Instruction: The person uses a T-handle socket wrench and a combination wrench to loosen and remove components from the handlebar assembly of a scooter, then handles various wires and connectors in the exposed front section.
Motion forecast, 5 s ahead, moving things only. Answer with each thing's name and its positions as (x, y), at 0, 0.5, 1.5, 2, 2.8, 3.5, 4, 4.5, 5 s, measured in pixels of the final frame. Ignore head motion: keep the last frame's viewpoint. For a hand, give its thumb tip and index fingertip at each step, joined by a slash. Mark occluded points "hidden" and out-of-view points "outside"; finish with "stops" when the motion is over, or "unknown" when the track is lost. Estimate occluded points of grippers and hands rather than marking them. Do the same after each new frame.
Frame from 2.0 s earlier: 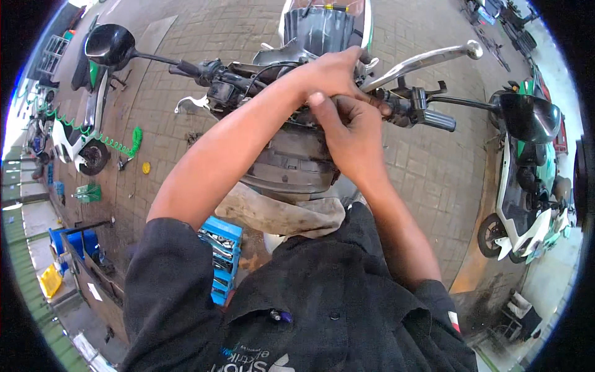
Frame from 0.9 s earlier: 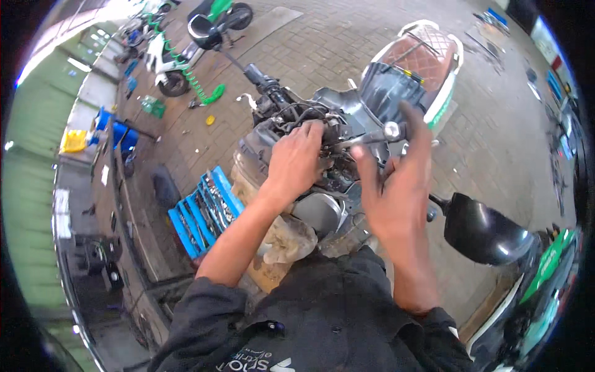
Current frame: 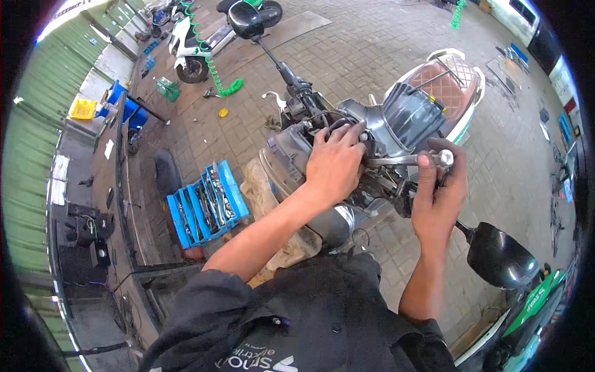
left hand: (357, 163)/(361, 145) (351, 164)/(355, 151) (350, 164)/(354, 149) (353, 169)/(355, 150) (351, 168)/(358, 150) (348, 172)/(352, 157) (331, 154)/(338, 138) (223, 105)/(227, 70) (352, 169)/(357, 146)
right hand: (424, 155)/(432, 146) (421, 163)/(429, 149) (419, 164)/(433, 148) (420, 164)/(433, 146) (423, 162)/(428, 155) (422, 162)/(429, 153) (415, 157)/(424, 146) (411, 157)/(419, 147) (414, 161)/(423, 148)

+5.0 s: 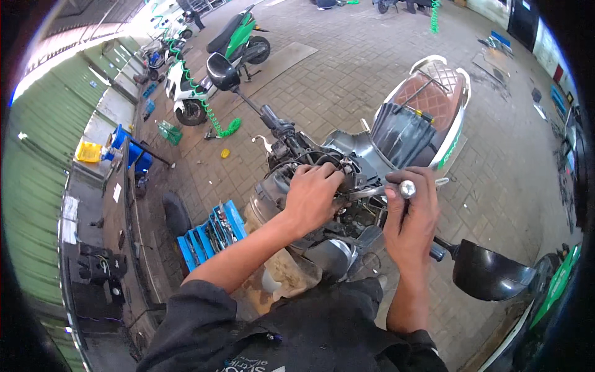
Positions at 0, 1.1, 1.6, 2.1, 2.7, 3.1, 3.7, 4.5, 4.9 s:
left hand: (341, 202)/(342, 179) (338, 198)/(345, 176) (343, 199)/(337, 175) (343, 201)/(342, 179) (338, 195)/(338, 180) (340, 194)/(340, 184) (351, 197)/(348, 182) (347, 195)/(342, 181) (220, 185)/(198, 173)
right hand: (391, 190)/(397, 176) (393, 189)/(398, 177) (388, 181)/(395, 169) (397, 170)/(404, 157) (397, 164)/(407, 152) (397, 163)/(411, 147) (396, 168)/(411, 151) (394, 170)/(412, 151) (391, 172)/(410, 152)

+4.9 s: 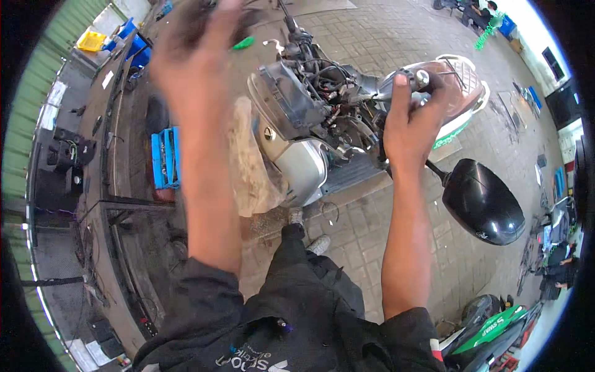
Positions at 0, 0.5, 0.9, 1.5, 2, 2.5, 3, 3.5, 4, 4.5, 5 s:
small combination wrench: hidden (423, 163) (421, 236) (414, 280) (410, 297) (361, 301) (370, 290) (355, 279) (420, 294) (359, 198) (382, 59)
black cable with white connector: hidden hidden hidden (313, 250) (380, 257) (362, 229) stops
black cable with white connector: (331, 211) (331, 211) (331, 211) (331, 211) (331, 211) (331, 211) (324, 209) (353, 259) (375, 265) (233, 82) (357, 83)
left hand: (243, 13)/(225, 6) (262, 33)/(249, 32) (338, 4)/outside (291, 293)/(299, 281) (366, 239)/(361, 234) (328, 216)/(319, 213) (318, 216)/(310, 214) (354, 265)/(349, 262) (327, 251)/(314, 247) (198, 12)/outside (333, 73)/(345, 68)
right hand: (400, 78)/(421, 76) (387, 158)/(420, 138) (327, 248)/(333, 241) (330, 254)/(325, 226) (427, 271)/(419, 273) (369, 283)/(366, 284) (381, 286)/(376, 282) (369, 261)/(358, 259) (425, 275)/(422, 273) (325, 181)/(336, 171) (346, 45)/(362, 41)

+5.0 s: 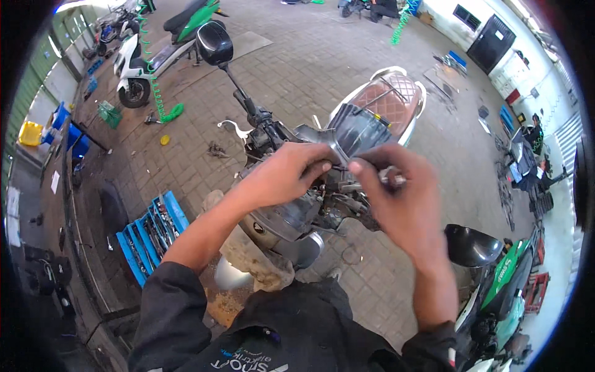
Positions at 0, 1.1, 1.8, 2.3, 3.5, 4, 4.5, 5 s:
chrome lever with ball end: (358, 186) (381, 186) (383, 183) (385, 181) (378, 186) stops
left hand: (324, 171)/(331, 160) (332, 191)/(334, 186) (333, 188)/(336, 180) (334, 187)/(334, 177) (331, 192)/(337, 172) (327, 192)/(325, 182) (327, 192)/(324, 179) (320, 192)/(322, 180)
right hand: (358, 168)/(368, 156) (413, 185)/(420, 188) (415, 181)/(420, 176) (411, 174)/(415, 164) (406, 181)/(410, 175) (404, 183)/(402, 177) (400, 186)/(404, 178) (396, 188)/(402, 178)

